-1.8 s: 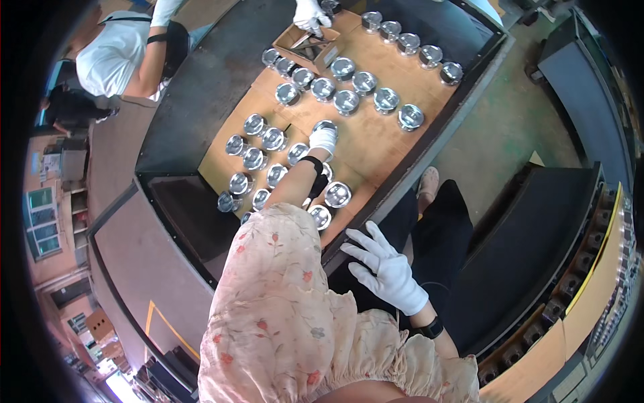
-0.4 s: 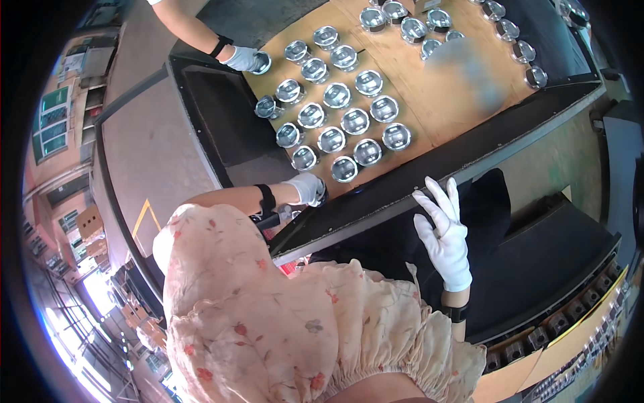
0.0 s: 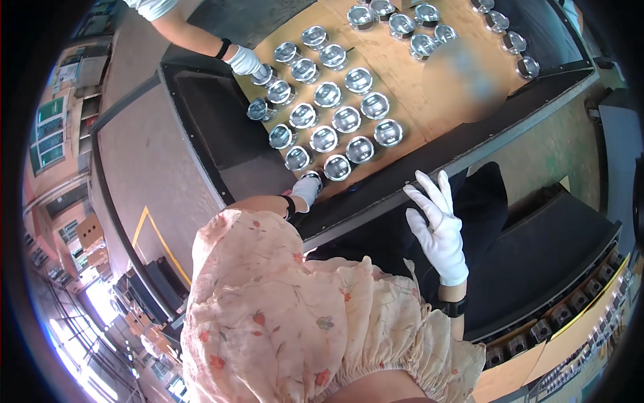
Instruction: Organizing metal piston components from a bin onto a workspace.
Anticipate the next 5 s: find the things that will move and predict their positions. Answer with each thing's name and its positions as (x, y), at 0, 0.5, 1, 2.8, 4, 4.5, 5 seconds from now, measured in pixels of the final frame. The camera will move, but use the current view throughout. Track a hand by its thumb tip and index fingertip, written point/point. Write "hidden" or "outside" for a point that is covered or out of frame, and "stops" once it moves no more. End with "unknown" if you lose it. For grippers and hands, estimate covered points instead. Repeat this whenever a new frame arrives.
silver metal piston: (490, 88) (490, 88) (473, 85) (519, 287) (514, 299) (526, 275) (527, 271)
left hand: (316, 189)/(316, 188) (413, 129)/(402, 127) (467, 96)/(471, 90) (513, 201)/(524, 183) (525, 265)/(529, 235) (478, 214)/(496, 192) (485, 205)/(494, 190)
right hand: (415, 214)/(412, 193) (411, 217)/(413, 197) (405, 223)/(404, 201) (495, 291)/(534, 256) (524, 262)/(511, 243) (485, 259)/(554, 268) (487, 250)/(550, 261)

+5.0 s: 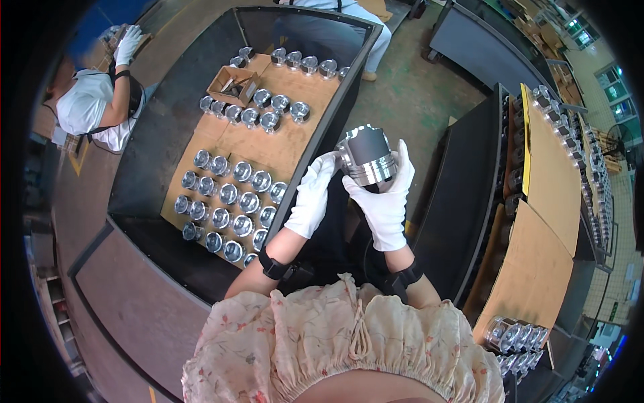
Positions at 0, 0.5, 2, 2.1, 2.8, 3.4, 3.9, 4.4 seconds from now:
silver metal piston: (367, 156) (378, 191) (248, 211) (249, 211) (263, 192) hidden hidden hidden
silver metal piston: (280, 191) (280, 191) (268, 187) (270, 189) (258, 107) (429, 229) (452, 218) (489, 223)
silver metal piston: hidden hidden (279, 193) (281, 195) (266, 130) (393, 261) (434, 236) (482, 228)
left hand: (329, 164)/(335, 155) (375, 203)/(362, 161) (243, 210)/(240, 215) (244, 211)/(241, 215) (252, 185)/(247, 186) (312, 174)/(301, 168) (342, 188)/(330, 182) (359, 168)/(344, 161)
right hand: (349, 181)/(402, 143) (404, 158)/(379, 140) (274, 188)/(271, 189) (276, 191)/(274, 192) (263, 122)/(260, 122) (406, 259)/(408, 235) (439, 238)/(443, 222) (486, 235)/(485, 218)

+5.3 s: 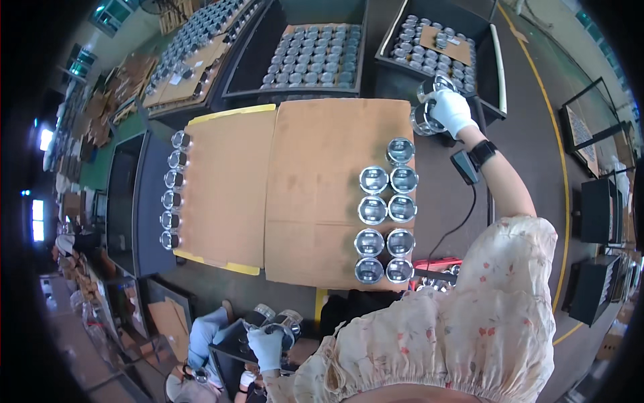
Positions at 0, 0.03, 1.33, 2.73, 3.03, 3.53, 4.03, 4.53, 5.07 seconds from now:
silver metal piston: (288, 324) (292, 317) (343, 160) hidden hidden hidden hidden hidden hidden
silver metal piston: (435, 92) (436, 92) (388, 101) stops
silver metal piston: (427, 119) (428, 119) (392, 123) stops
silver metal piston: (260, 318) (264, 311) (325, 133) hidden hidden hidden hidden hidden hidden
silver metal piston: hidden hidden hidden hidden hidden outside (317, 371) (309, 361) (263, 393)
silver metal piston: hidden hidden hidden hidden hidden (301, 400) (316, 364) (312, 354) (282, 400)
silver metal piston: hidden hidden hidden hidden hidden outside (333, 373) (331, 362) (323, 400)
silver metal piston: hidden hidden hidden hidden hidden (319, 402) (336, 366) (331, 354) (307, 346)
left hand: (256, 316)/(265, 322) (247, 303)/(267, 313) (329, 151)/(330, 144) (295, 364)/(294, 361) (315, 383)/(318, 382) (360, 391)/(365, 388) (336, 358)/(334, 362) (331, 350)/(334, 349) (324, 392)/(325, 389)
right hand: (436, 110)/(430, 105) (434, 106)/(428, 101) (448, 202)/(449, 189) (305, 328)/(300, 326) (256, 370)/(254, 369) (282, 389)/(284, 389) (320, 359)/(317, 359) (314, 352)/(313, 350) (278, 388)/(275, 390)

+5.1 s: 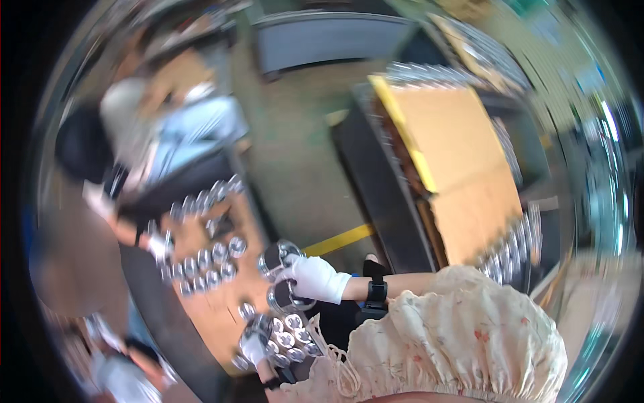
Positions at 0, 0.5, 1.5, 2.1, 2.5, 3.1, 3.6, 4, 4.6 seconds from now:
silver metal piston: (280, 260) (492, 241) (499, 244) stops
silver metal piston: (289, 295) (476, 253) hidden hidden hidden hidden hidden hidden (493, 257)
silver metal piston: (258, 326) (398, 207) (499, 223) stops
silver metal piston: (332, 270) (398, 229) (484, 232) stops
silver metal piston: (252, 307) (252, 307) (252, 307) (252, 307) (252, 307) (271, 302) (268, 302) (265, 302) (424, 233)
silver metal piston: hidden hidden hidden hidden hidden hidden hidden (280, 309) (410, 278)
silver metal piston: (263, 329) (263, 329) (263, 329) (263, 329) (263, 329) (249, 327) (254, 336) (272, 356) (277, 269)
silver metal piston: (279, 322) (279, 322) (279, 322) (279, 322) (279, 322) (263, 319) (266, 323) (290, 350) (292, 278)
left hand: (258, 318)/(260, 315) (381, 221)/(388, 214) (448, 231)/(454, 226) (293, 344)/(291, 345) (282, 322)/(274, 319) (256, 328)/(251, 330) (265, 333)/(261, 331) (283, 351)/(276, 346) (273, 269)/(273, 268)
right hand: (300, 277)/(288, 273) (470, 250)/(469, 244) (471, 240)/(470, 239) (301, 300)/(298, 296) (260, 301)/(261, 299) (278, 312)/(276, 306) (304, 317)/(294, 320) (276, 309)/(276, 306) (416, 265)/(408, 256)

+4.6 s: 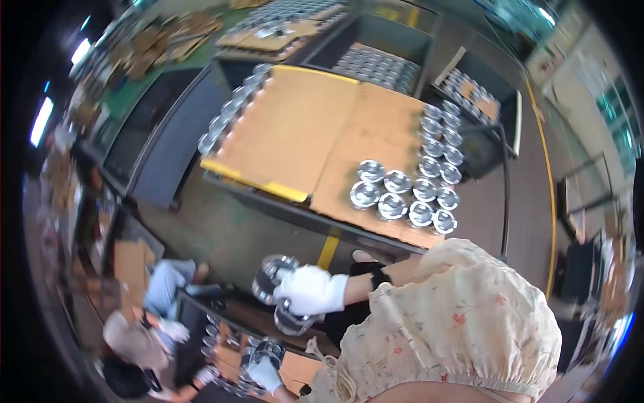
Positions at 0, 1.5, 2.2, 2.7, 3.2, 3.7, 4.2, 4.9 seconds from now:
silver metal piston: (275, 279) (410, 139) stops
silver metal piston: (296, 315) (407, 156) stops
silver metal piston: (257, 355) (386, 132) stops
silver metal piston: (272, 352) (382, 147) stops
silver metal piston: hidden hidden (294, 367) (294, 367) (297, 360) (248, 362) (378, 126) (409, 109)
silver metal piston: hidden hidden (291, 375) (300, 358) (306, 344) (277, 373) (370, 158) (402, 126)
silver metal piston: hidden hidden hidden hidden (321, 361) (313, 359) (296, 353) (339, 81)
silver metal piston: hidden hidden hidden (317, 353) (321, 349) (316, 350) (308, 353) (349, 111)
left hand: (259, 355)/(259, 354) (284, 251)/(280, 246) (359, 367)/(363, 365) (352, 353)/(352, 352) (324, 355)/(326, 362) (328, 372)/(325, 370) (293, 344)/(290, 341) (339, 105)/(342, 101)
right hand: (293, 304)/(284, 301) (339, 224)/(332, 221) (288, 368)/(286, 366) (305, 356)/(300, 356) (307, 354)/(306, 353) (275, 367)/(271, 371) (379, 155)/(368, 148) (402, 122)/(402, 120)

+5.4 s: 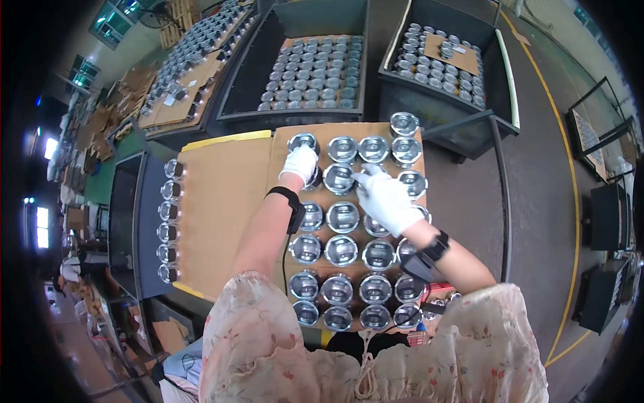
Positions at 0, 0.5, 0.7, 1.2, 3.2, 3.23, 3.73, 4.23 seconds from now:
silver metal piston: hidden hidden hidden hidden (387, 381) (384, 379) (394, 380) outside
silver metal piston: (404, 124) (409, 123) (407, 120) (306, 255) hidden hidden hidden (257, 344)
silver metal piston: hidden hidden hidden hidden (363, 396) (361, 394) outside outside
silver metal piston: hidden hidden hidden hidden (367, 390) (366, 388) outside outside
silver metal piston: hidden hidden hidden hidden (386, 389) (384, 387) (394, 388) outside
left hand: (313, 157)/(309, 154) (307, 183)/(310, 171) (274, 224)/(275, 212) (256, 324)/(254, 319) (388, 375)/(388, 376) (387, 375)/(390, 375) (396, 374)/(400, 374) outside
right hand: (364, 186)/(360, 176) (402, 128)/(402, 127) (403, 113)/(410, 111) (320, 244)/(326, 229) (379, 375)/(375, 375) (379, 373)/(374, 375) (367, 393)/(364, 391) outside

